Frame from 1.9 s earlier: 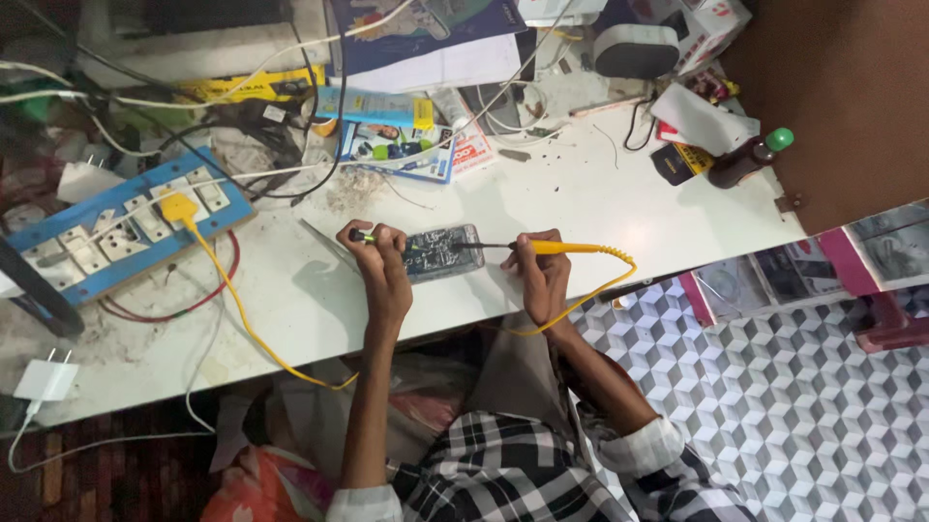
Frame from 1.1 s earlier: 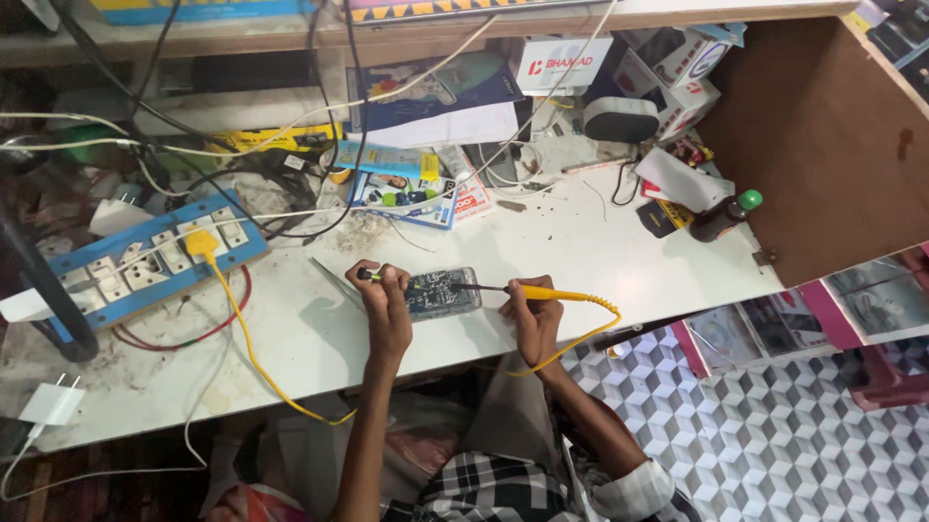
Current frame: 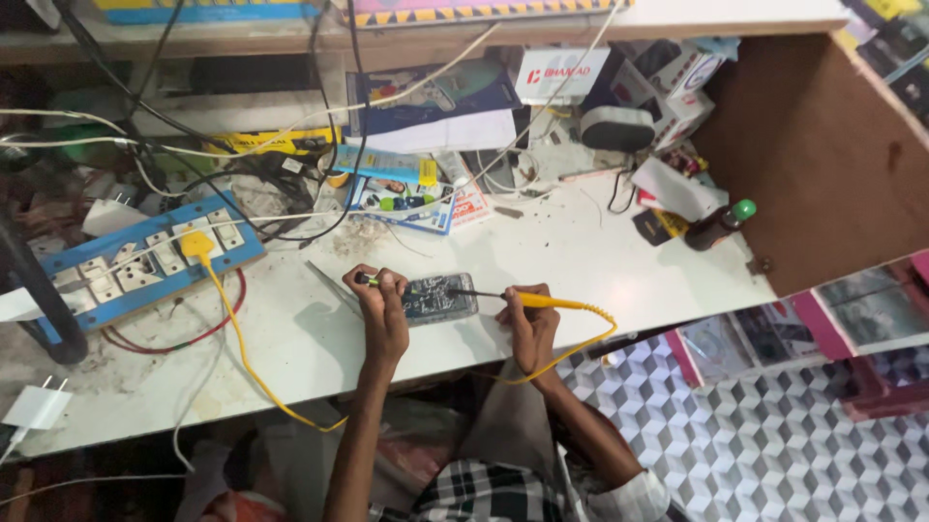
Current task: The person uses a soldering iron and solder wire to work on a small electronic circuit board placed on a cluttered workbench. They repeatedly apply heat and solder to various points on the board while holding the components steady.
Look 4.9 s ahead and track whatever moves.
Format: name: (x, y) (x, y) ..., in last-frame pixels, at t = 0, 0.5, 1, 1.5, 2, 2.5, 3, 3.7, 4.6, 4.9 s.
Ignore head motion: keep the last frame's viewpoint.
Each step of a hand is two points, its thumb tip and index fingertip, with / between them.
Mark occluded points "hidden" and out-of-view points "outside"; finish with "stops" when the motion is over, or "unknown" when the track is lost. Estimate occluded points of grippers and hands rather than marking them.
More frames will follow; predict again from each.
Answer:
small black and green screwdriver: (372, 281) (373, 282) (375, 280) (377, 280) (375, 279) (375, 279) (370, 283) (380, 278) (393, 274) (395, 278)
left hand: (386, 274)/(379, 276) (387, 273)/(377, 276) (388, 272)/(380, 275) (392, 270)/(383, 271) (390, 271)/(381, 270) (388, 275)/(380, 275) (382, 274)/(376, 278) (395, 271)/(389, 267) (403, 270)/(401, 266) (407, 272)/(403, 269)

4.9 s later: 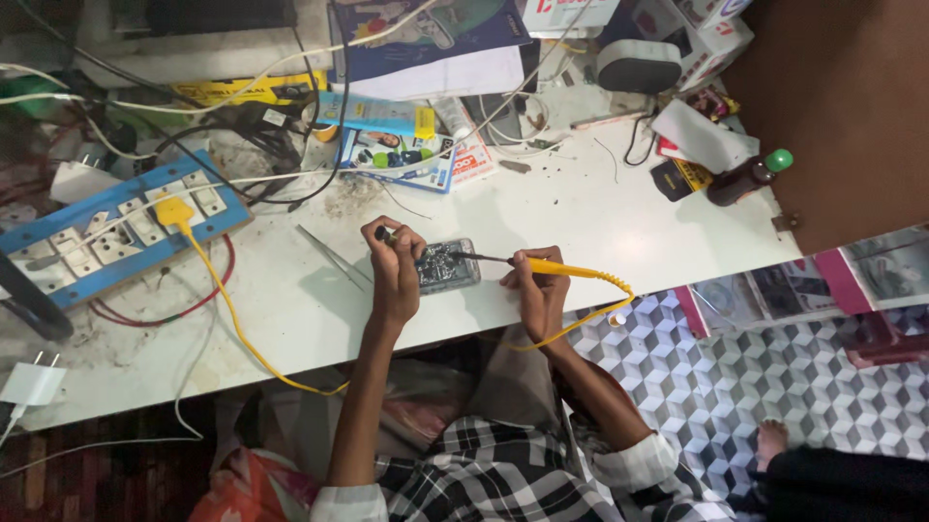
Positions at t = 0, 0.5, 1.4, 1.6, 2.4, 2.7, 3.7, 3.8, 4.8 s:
right hand: (519, 254)/(522, 258) (532, 251)/(539, 234) (523, 247)/(520, 254) stops

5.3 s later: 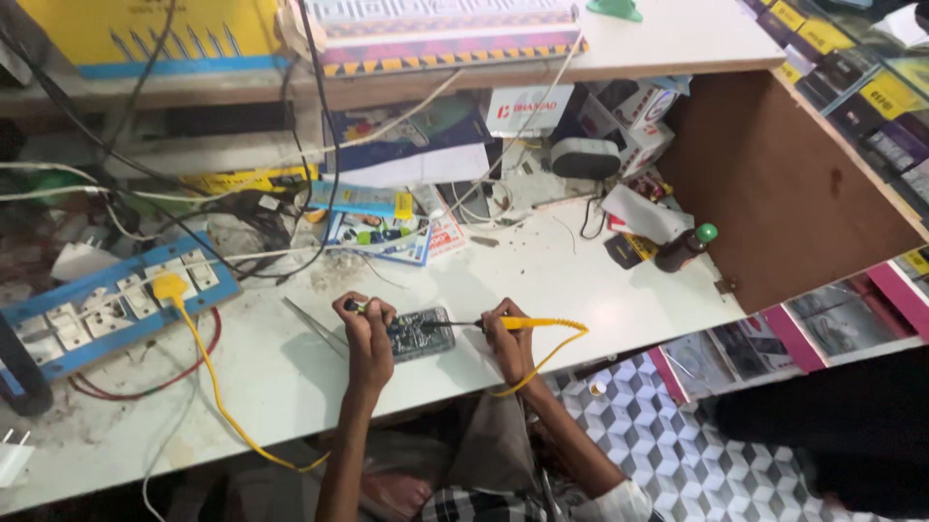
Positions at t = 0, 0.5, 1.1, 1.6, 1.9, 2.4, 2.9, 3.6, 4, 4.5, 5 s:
right hand: (488, 310)/(494, 324) (488, 312)/(493, 324) (489, 306)/(494, 324) (483, 310)/(489, 326) (487, 308)/(491, 328) (499, 300)/(496, 319) (493, 300)/(489, 317) (498, 305)/(502, 307) (496, 310)/(503, 303) (509, 307)/(512, 320) (502, 308)/(504, 326)

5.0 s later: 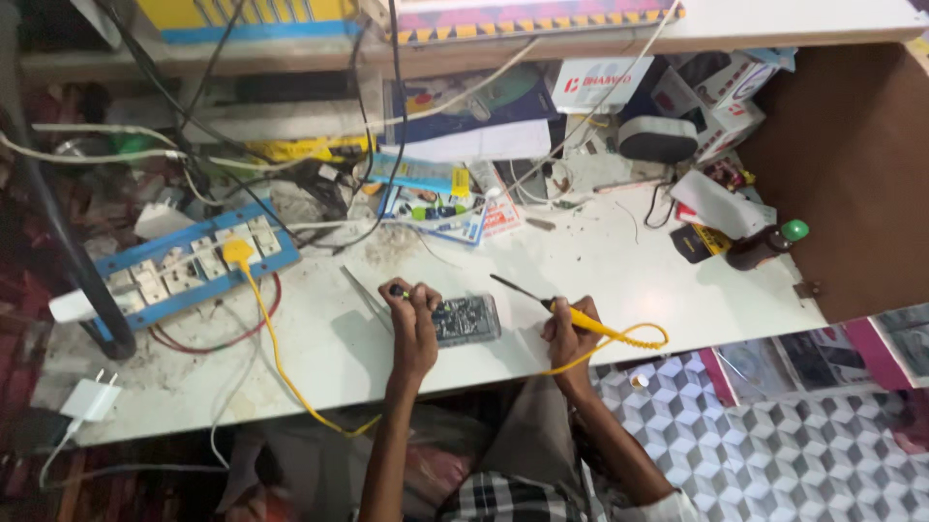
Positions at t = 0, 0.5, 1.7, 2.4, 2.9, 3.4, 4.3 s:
yellow soldering iron: (578, 318) (578, 317) (584, 300) (581, 306) (577, 306) (596, 315) (664, 339)
small black and green screwdriver: (405, 294) (404, 296) (406, 295) (413, 295) (408, 294) (405, 289) (623, 499)
left hand: (417, 287)/(411, 295) (419, 288)/(412, 295) (419, 286)/(414, 293) (426, 289)/(417, 292) (422, 287)/(414, 291) (419, 281)/(411, 284) outside/(643, 492)
right hand: (561, 299)/(561, 318) (565, 295)/(565, 311) (569, 293)/(571, 291) (564, 296)/(566, 294) (561, 298)/(563, 296) (580, 302)/(592, 294) (657, 310)/(671, 299)

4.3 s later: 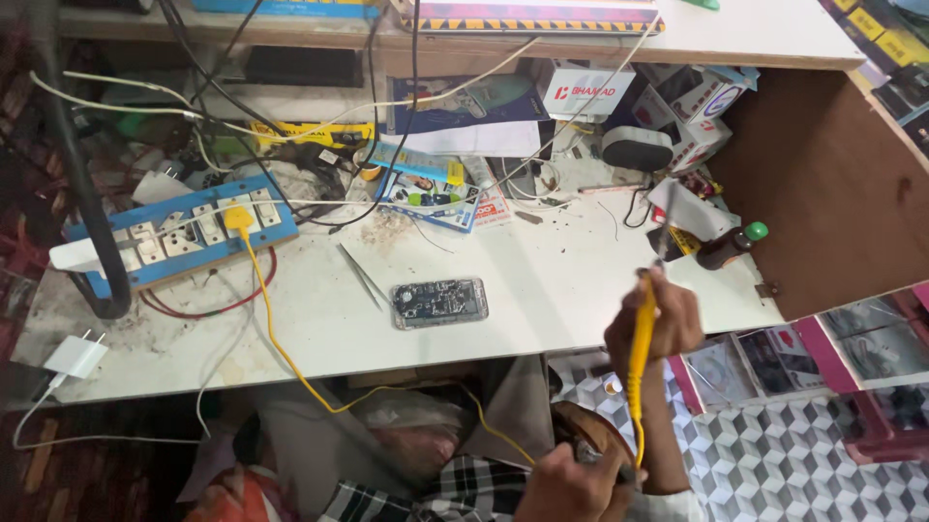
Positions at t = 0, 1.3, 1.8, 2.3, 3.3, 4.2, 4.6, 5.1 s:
yellow soldering iron: (646, 304) (580, 295) (563, 304) (558, 295) (559, 301) (557, 291) stops
small black and green screwdriver: (602, 464) (413, 275) (411, 260) (411, 257) (409, 271) (417, 267) stops
left hand: (633, 489)/(622, 457) (418, 275)/(427, 265) (418, 258)/(425, 254) (419, 259)/(425, 256) (413, 268)/(422, 266) (423, 262)/(430, 257) stops
right hand: (641, 278)/(654, 267) (573, 284)/(564, 298) (553, 295)/(545, 301) (545, 293)/(540, 291) (540, 288)/(544, 299) (546, 277)/(548, 288) stops

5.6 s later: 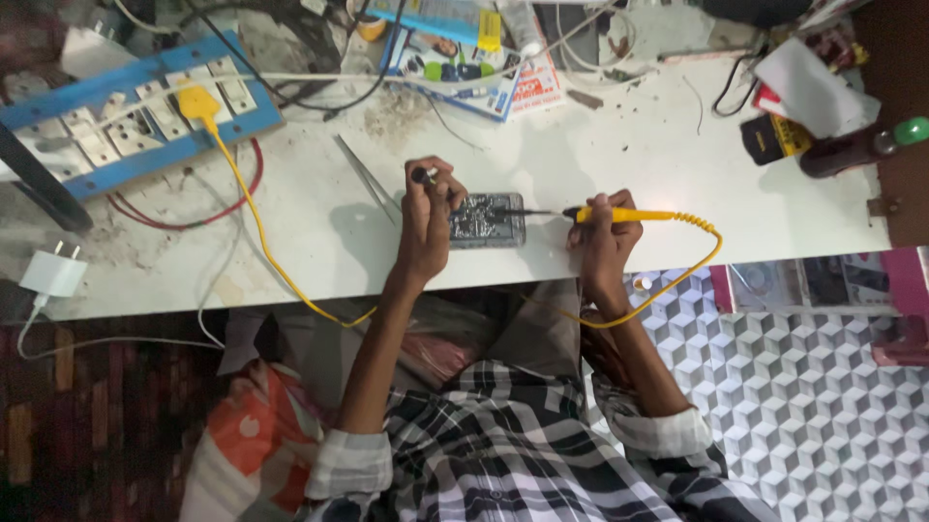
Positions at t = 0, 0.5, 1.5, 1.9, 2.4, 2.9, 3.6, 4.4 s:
yellow soldering iron: (611, 215) (602, 226) (589, 232) (588, 227) (590, 230) (590, 229) (601, 227) (588, 225)
small black and green screwdriver: (430, 181) (418, 184) (410, 191) (408, 186) (409, 188) (411, 186) (413, 188) (418, 187)
left hand: (439, 175)/(445, 167) (430, 183)/(436, 182) (424, 187)/(428, 188) (422, 183)/(427, 185) (423, 181)/(428, 184) (421, 182)/(428, 184) (427, 183)/(432, 185) (431, 181)/(433, 189)
right hand: (604, 194)/(597, 212) (586, 208)/(587, 223) (570, 211)/(577, 224) (567, 211)/(576, 225) (567, 210)/(574, 223) (567, 213)/(576, 226) (586, 204)/(584, 220) (567, 211)/(566, 218)

